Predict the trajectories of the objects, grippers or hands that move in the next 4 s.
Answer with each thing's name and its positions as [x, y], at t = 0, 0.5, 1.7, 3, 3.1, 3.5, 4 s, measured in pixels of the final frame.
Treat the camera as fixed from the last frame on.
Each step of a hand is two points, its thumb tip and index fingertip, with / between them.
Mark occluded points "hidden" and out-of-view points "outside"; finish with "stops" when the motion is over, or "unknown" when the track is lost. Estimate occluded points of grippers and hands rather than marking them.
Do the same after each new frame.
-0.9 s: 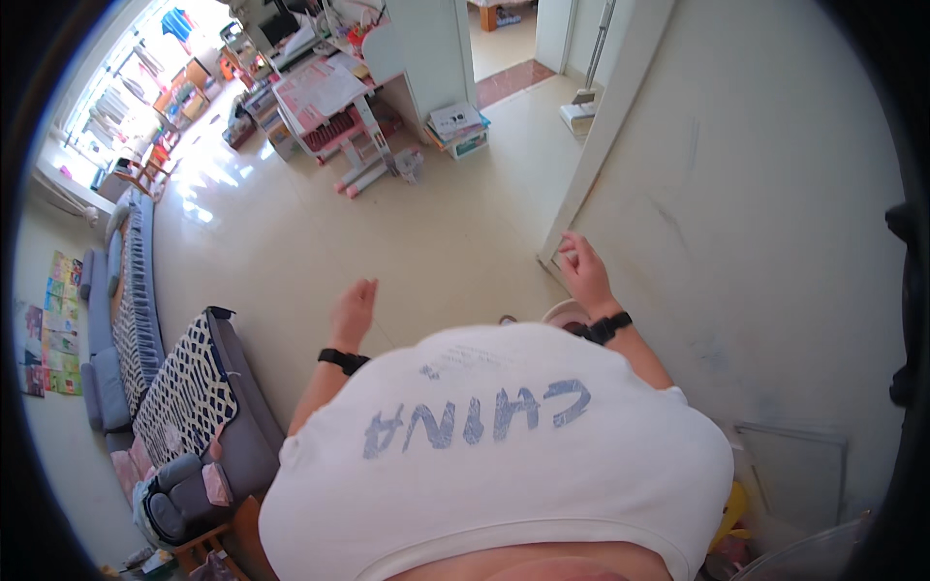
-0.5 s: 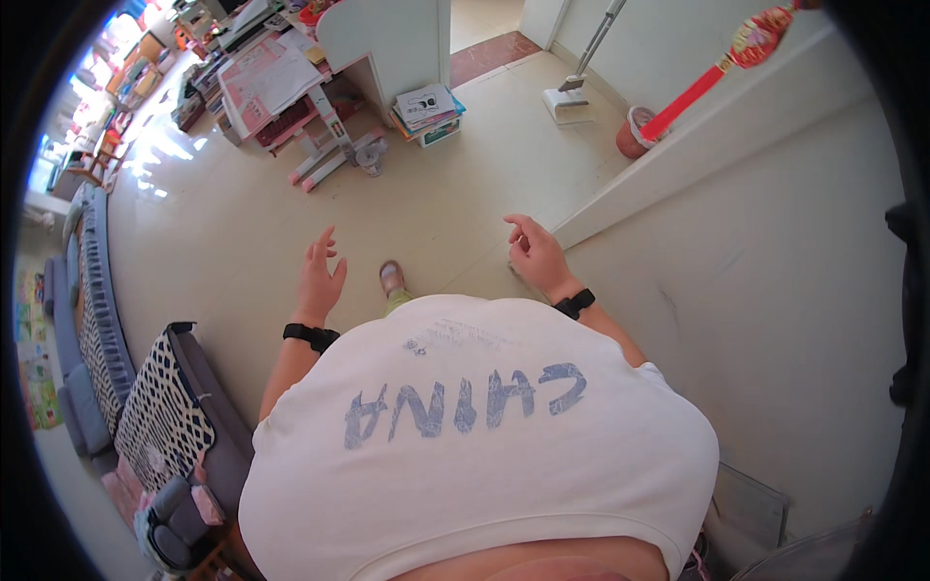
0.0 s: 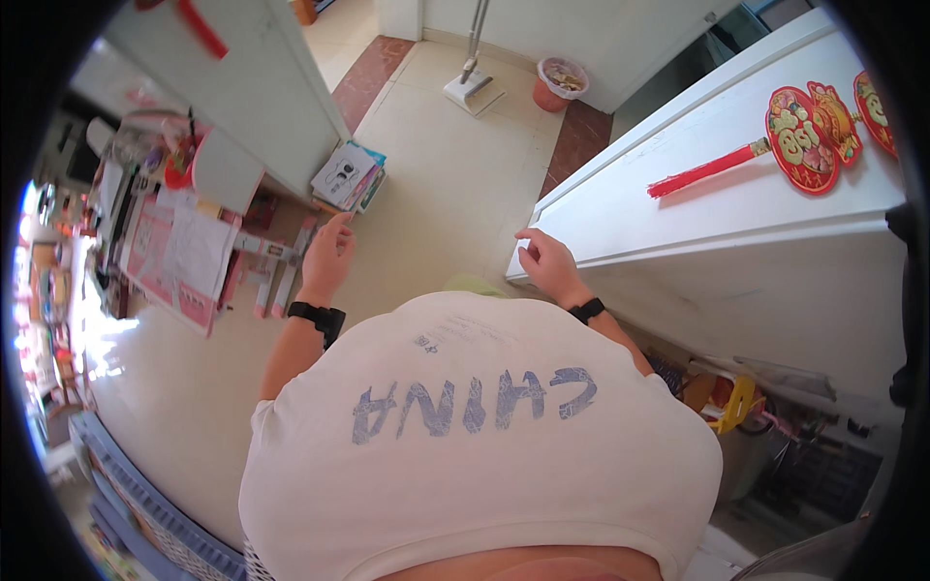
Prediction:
left hand: [351, 240]/[348, 216] [444, 91]/[454, 80] [638, 56]/[644, 60] [747, 147]/[752, 153] [754, 150]/[758, 156] [766, 159]/[769, 163] [787, 181]/[788, 185]
right hand: [523, 252]/[520, 237] [554, 153]/[555, 146] [666, 103]/[670, 105] [753, 175]/[757, 179] [762, 180]/[765, 183] [778, 195]/[779, 196] [792, 208]/[793, 211]

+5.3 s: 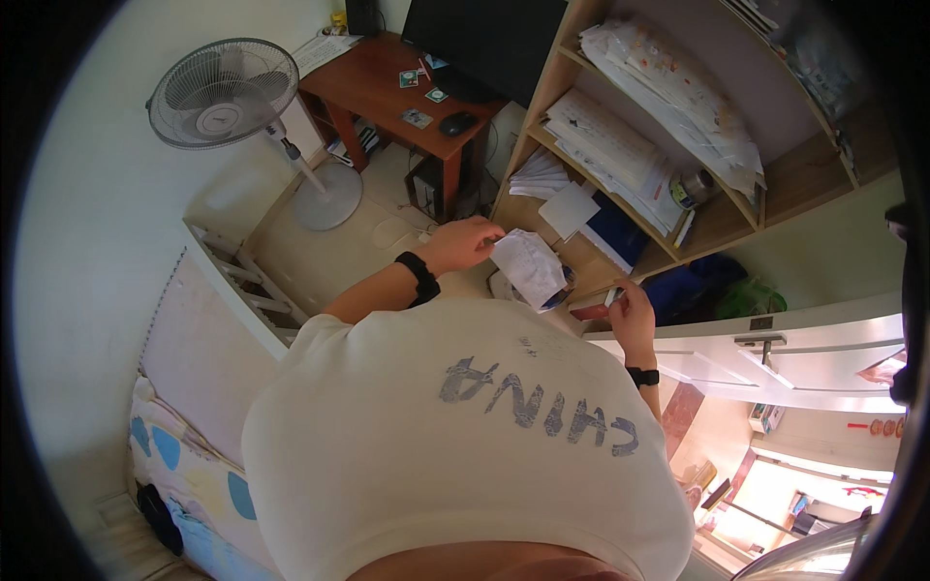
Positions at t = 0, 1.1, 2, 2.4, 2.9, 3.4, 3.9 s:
left hand: [492, 248]/[500, 236] [506, 214]/[517, 201] [645, 185]/[656, 175] [628, 198]/[636, 187] [608, 238]/[620, 230] [567, 308]/[580, 305] [646, 410]/[665, 419]
right hand: [618, 302]/[619, 282] [737, 256]/[752, 234] [815, 130]/[826, 120] [811, 128]/[822, 119] [788, 220]/[796, 217] [702, 387]/[714, 376] [654, 533]/[672, 529]

